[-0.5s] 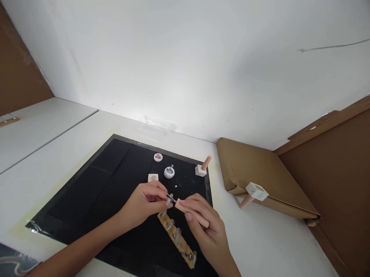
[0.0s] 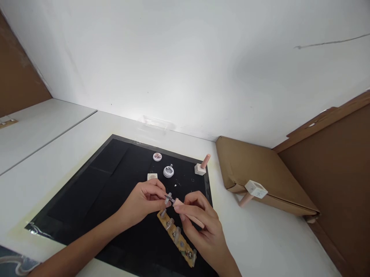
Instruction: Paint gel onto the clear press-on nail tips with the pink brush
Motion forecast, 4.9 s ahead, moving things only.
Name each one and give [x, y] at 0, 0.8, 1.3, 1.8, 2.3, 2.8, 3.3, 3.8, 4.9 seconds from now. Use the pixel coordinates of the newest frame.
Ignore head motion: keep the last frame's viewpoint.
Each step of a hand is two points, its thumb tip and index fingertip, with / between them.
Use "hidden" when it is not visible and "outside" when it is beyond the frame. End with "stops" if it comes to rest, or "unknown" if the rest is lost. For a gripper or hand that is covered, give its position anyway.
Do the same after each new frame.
pink-handled gel brush: [188, 214] [193, 210] [196, 211] [192, 210] [191, 211] [195, 212] [194, 218] [199, 212] [197, 212]
left hand: [174, 206]/[172, 201] [170, 199]/[173, 203] [168, 198]/[170, 204] [169, 198]/[167, 204] [168, 198]/[166, 203] [170, 201]/[168, 205] [169, 202]/[167, 207] [170, 205]/[169, 207] [173, 199]/[169, 203]
right hand: [184, 211]/[173, 210] [190, 202]/[179, 202] [185, 208]/[182, 201] [184, 205]/[177, 203] [184, 206]/[176, 205] [186, 207]/[179, 206] [185, 211]/[178, 209] [189, 208]/[182, 206] [191, 209]/[180, 205]

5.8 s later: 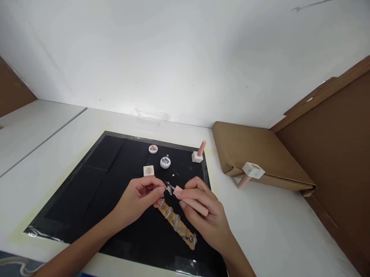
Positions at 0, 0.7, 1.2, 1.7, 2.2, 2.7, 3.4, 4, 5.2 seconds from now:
pink-handled gel brush: [190, 201] [193, 203] [195, 204] [198, 206] [196, 202] [198, 209] [194, 198] [195, 198] [198, 202]
clear nail tip on holder: [169, 189] [169, 191] [169, 189] [169, 189] [170, 192] [171, 193] [174, 201] [174, 203] [172, 199]
left hand: [167, 189]/[165, 194] [167, 188]/[165, 192] [165, 188]/[164, 192] [164, 188]/[164, 193] [165, 191]/[165, 196] [165, 193]/[165, 198] [167, 198]/[170, 205] [168, 200]/[169, 206] [168, 198]/[166, 199]
right hand: [184, 198]/[174, 198] [184, 198]/[178, 196] [184, 199]/[178, 196] [187, 200]/[180, 202] [187, 199]/[179, 196] [187, 201]/[180, 205] [184, 193]/[185, 206] [186, 192]/[186, 205] [188, 200]/[183, 201]

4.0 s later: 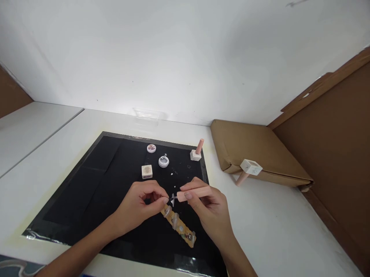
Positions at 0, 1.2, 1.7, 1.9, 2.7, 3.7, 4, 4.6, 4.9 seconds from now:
pink-handled gel brush: [193, 194] [195, 198] [194, 202] [197, 206] [195, 209] [202, 205] [193, 205] [215, 192] [218, 190]
clear nail tip on holder: [172, 200] [170, 196] [170, 192] [169, 191] [169, 191] [166, 195] [168, 196] [166, 190] [161, 212]
left hand: [166, 197]/[167, 204] [166, 195]/[164, 197] [168, 192]/[166, 192] [167, 192]/[165, 192] [168, 192]/[165, 192] [170, 193]/[167, 192] [171, 195]/[169, 196] [169, 189]/[165, 191] [165, 208]/[165, 209]
right hand: [184, 189]/[184, 202] [185, 196]/[180, 197] [187, 199]/[178, 199] [187, 203]/[179, 207] [186, 206]/[179, 210] [193, 203]/[181, 202] [182, 199]/[177, 201] [206, 179]/[199, 198] [210, 175]/[201, 192]

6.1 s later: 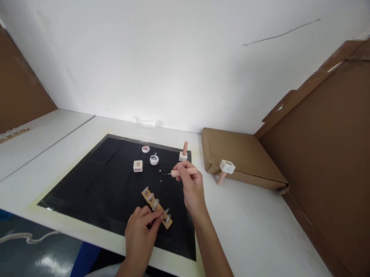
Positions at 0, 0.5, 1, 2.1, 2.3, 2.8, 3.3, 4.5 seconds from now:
pink-handled gel brush: [182, 172] [180, 172] [179, 172] [163, 176] [162, 176] [159, 178] [157, 176] [168, 168]
square white gel bottle: [138, 166] [138, 166] [138, 166] [144, 158] [143, 158] [145, 161] [146, 164] [142, 158]
left hand: [161, 213]/[165, 211] [158, 216]/[163, 213] [132, 172]/[133, 159] [136, 148]/[148, 157] [136, 147]/[149, 158] [140, 152]/[150, 159] [144, 163]/[151, 161] [144, 159]/[145, 152]
right hand: [177, 163]/[173, 173] [174, 163]/[170, 175] [173, 163]/[169, 176] [157, 176]/[155, 168] [156, 176]/[153, 169] [155, 177]/[148, 170] [153, 175]/[148, 169] [170, 160]/[164, 166]

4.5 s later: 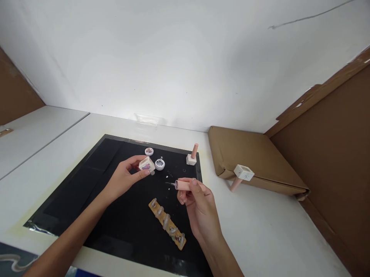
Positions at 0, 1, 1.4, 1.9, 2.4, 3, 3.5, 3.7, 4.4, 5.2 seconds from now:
pink-handled gel brush: [184, 185] [161, 196] [170, 194] [170, 193] [170, 197] [165, 196] [168, 190] [167, 199] [168, 195] [180, 188]
square white gel bottle: [147, 165] [151, 174] [152, 174] [150, 171] [155, 176] [151, 185] [153, 184] [152, 189] [153, 182] [148, 170]
left hand: [151, 169]/[150, 160] [154, 175]/[159, 169] [154, 177]/[160, 167] [153, 174]/[157, 163] [157, 180]/[160, 166] [152, 193]/[162, 171] [155, 190]/[166, 170] [154, 197]/[165, 174] [153, 190]/[163, 168] [149, 175]/[154, 163]
right hand: [187, 176]/[177, 180] [161, 198]/[152, 195] [165, 191]/[159, 185] [166, 191]/[160, 189] [167, 192]/[163, 197] [163, 191]/[168, 196] [167, 187]/[170, 194] [167, 193]/[171, 198] [169, 185]/[173, 196] [184, 175]/[178, 192]

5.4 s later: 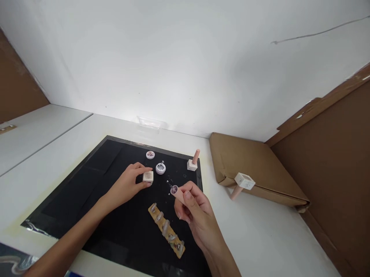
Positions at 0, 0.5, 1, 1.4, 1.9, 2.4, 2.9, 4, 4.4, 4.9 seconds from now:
pink-handled gel brush: [180, 197] [184, 200] [186, 201] [194, 196] [195, 200] [197, 199] [201, 196] [190, 194] [190, 194] [184, 202]
clear nail tip on holder: [180, 245] [180, 245] [180, 245] [180, 245] [180, 249] [183, 267] [166, 188] [164, 197] [164, 196] [163, 194]
left hand: [148, 181]/[154, 171] [140, 184]/[149, 169] [140, 187]/[150, 174] [141, 214]/[146, 204] [172, 252]/[177, 242] [175, 260]/[184, 256] [166, 191]/[165, 191] [160, 195]/[165, 199] [160, 195]/[164, 200] [164, 196]/[163, 199]
right hand: [185, 186]/[179, 198] [183, 195]/[181, 197] [183, 201]/[182, 198] [192, 194]/[190, 192] [191, 196]/[190, 196] [192, 196]/[192, 195] [202, 191]/[193, 188] [185, 188]/[182, 191] [185, 189]/[181, 190] [180, 198]/[177, 194]

